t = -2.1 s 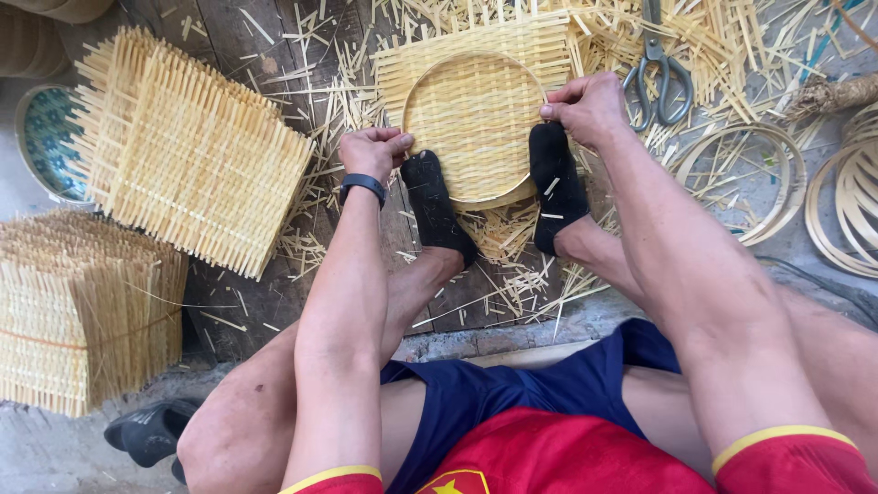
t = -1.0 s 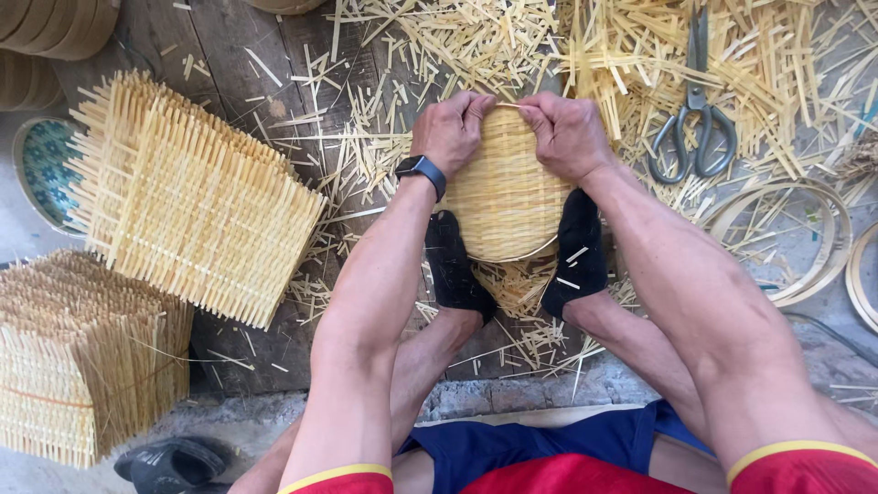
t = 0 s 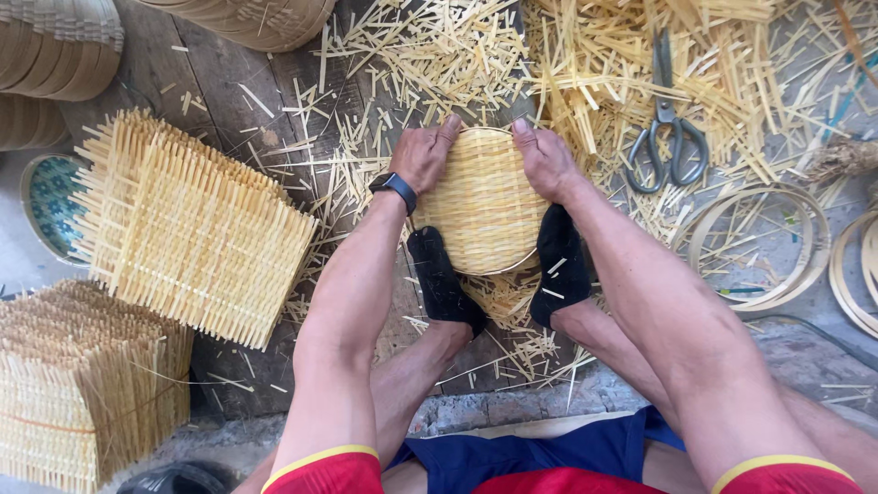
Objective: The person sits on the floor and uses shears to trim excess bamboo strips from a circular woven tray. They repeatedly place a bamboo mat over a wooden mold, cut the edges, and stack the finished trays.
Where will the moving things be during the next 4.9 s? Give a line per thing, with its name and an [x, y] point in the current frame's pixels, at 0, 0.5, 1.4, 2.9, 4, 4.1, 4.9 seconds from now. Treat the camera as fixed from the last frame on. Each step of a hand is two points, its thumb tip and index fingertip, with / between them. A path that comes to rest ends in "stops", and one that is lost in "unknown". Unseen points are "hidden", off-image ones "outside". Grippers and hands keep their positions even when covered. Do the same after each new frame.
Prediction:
woven bamboo tray: [483, 200] [471, 188] [467, 207] [483, 210] [502, 212] [504, 213] [500, 222]
thin bamboo hoop: [483, 200] [471, 185] hidden hidden hidden hidden hidden
large metal shears: [665, 118] [665, 118] [630, 126] [564, 190] [562, 168] [565, 167] [564, 175]
round wooden mold: hidden hidden [466, 206] [483, 210] [502, 212] [504, 213] [501, 222]
left hand: [456, 117]/[441, 161] [473, 143]/[451, 130] [510, 236]/[474, 173] [509, 238]/[444, 181] [530, 241]/[488, 177] [526, 244]/[498, 176] [497, 268]/[532, 206]
right hand: [521, 118]/[536, 160] [653, 104]/[659, 101] [623, 181]/[646, 161] [584, 205]/[608, 197] [587, 190]/[612, 168] [602, 168]/[612, 167] [580, 167]/[604, 165]

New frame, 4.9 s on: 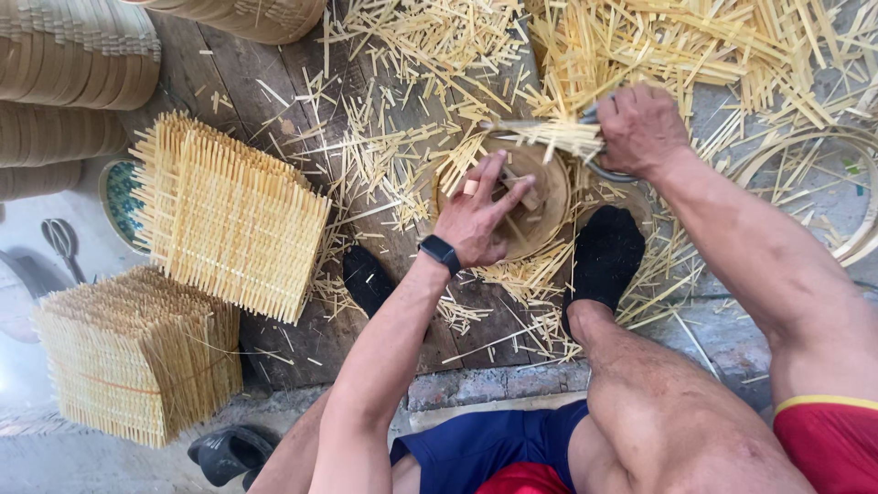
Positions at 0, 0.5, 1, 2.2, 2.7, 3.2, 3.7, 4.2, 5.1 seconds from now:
woven bamboo tray: [502, 193] [491, 193] [491, 192] [494, 188] [493, 196] [495, 197] [491, 201] [489, 207] [505, 202]
large metal shears: [583, 134] [560, 138] [577, 135] [574, 136] [577, 140] [600, 101] [657, 197] [630, 42] [647, 116]
left hand: [505, 241]/[531, 173] [522, 210]/[497, 166] [514, 232]/[520, 184] [509, 228]/[506, 155] [487, 247]/[521, 182] [481, 246]/[531, 198] [500, 241]/[528, 199] [494, 214]/[490, 171] [503, 136]/[497, 129]
right hand: [595, 124]/[622, 119] [584, 145]/[605, 121] [605, 137]/[629, 132] [608, 118]/[621, 119] [614, 124]/[626, 125] [612, 117]/[625, 114] [671, 222]/[691, 214] [635, 61]/[664, 67] [549, 185]/[558, 182]

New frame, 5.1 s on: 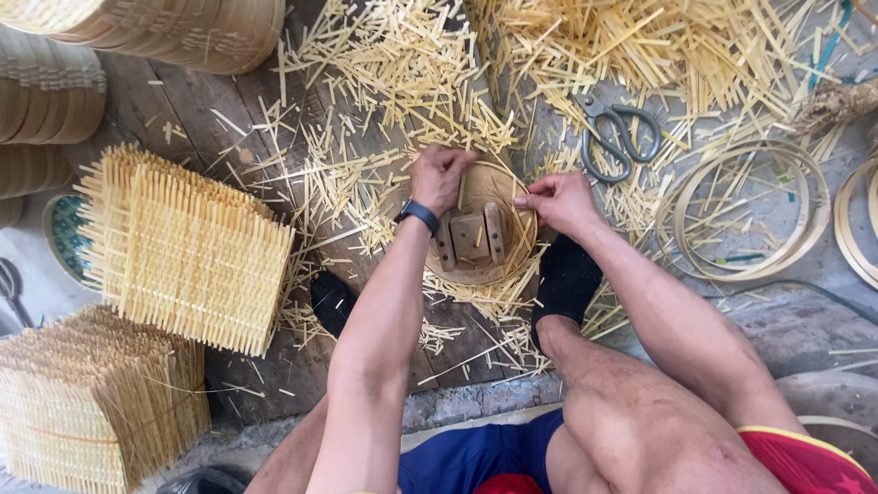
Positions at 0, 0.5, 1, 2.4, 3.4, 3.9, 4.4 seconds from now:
woven bamboo tray: [476, 222] [470, 229] [456, 209] [470, 202] [417, 197] [393, 109] outside
round wooden mold: [473, 229] [466, 236] [449, 214] [484, 223] [608, 135] [598, 139] [596, 131]
left hand: [471, 154]/[465, 147] [417, 215]/[405, 208] [432, 253]/[443, 250] [434, 222]/[433, 191] [458, 179]/[424, 162] [395, 201]/[424, 177] [45, 9]/outside
right hand: [519, 202]/[528, 197] [523, 217]/[530, 206] [515, 230]/[514, 233] [474, 242]/[524, 181] [584, 147]/[663, 84] [577, 141]/[655, 79] [582, 139]/[654, 71]

